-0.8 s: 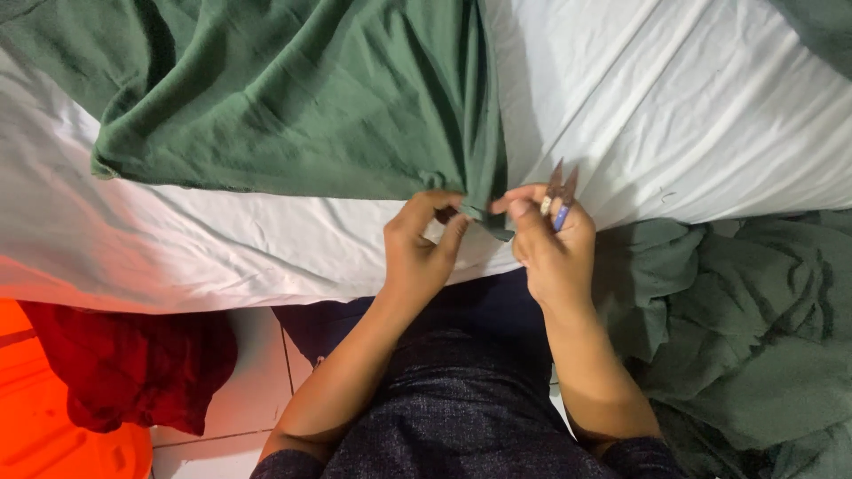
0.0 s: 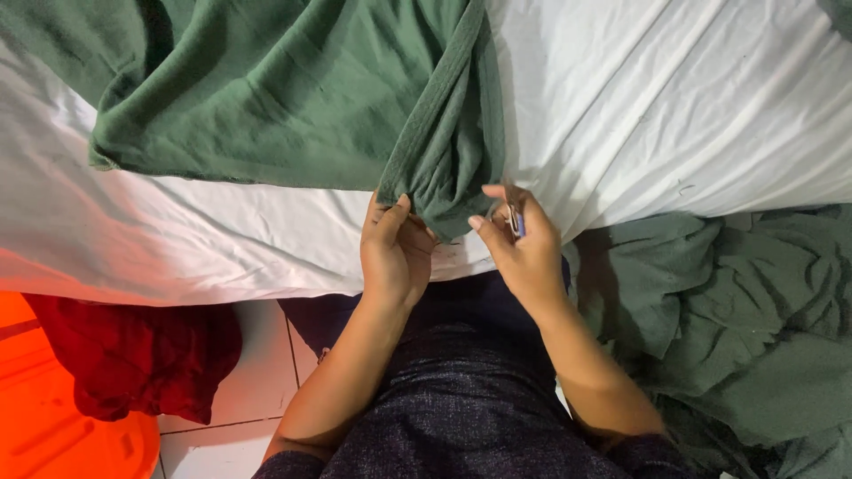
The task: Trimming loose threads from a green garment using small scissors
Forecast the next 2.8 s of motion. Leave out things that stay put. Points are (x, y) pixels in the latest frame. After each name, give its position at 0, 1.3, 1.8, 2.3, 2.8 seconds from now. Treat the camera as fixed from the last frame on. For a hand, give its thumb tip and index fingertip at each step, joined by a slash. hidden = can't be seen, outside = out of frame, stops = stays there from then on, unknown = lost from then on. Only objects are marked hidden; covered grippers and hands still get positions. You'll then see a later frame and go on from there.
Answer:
green garment: (306, 96) (289, 84) (290, 85) (295, 91) (300, 95)
small thread snips with blue and white handles: (514, 213) (482, 156) (506, 254) (545, 200) (532, 208)
left hand: (404, 195)/(410, 177) (407, 194)/(414, 195) (393, 191)/(406, 176) (433, 232)/(451, 192) (445, 201)/(446, 185)
right hand: (474, 217)/(488, 195) (447, 166)/(454, 158) (468, 256)/(477, 264) (507, 196)/(528, 226) (483, 219)/(509, 200)

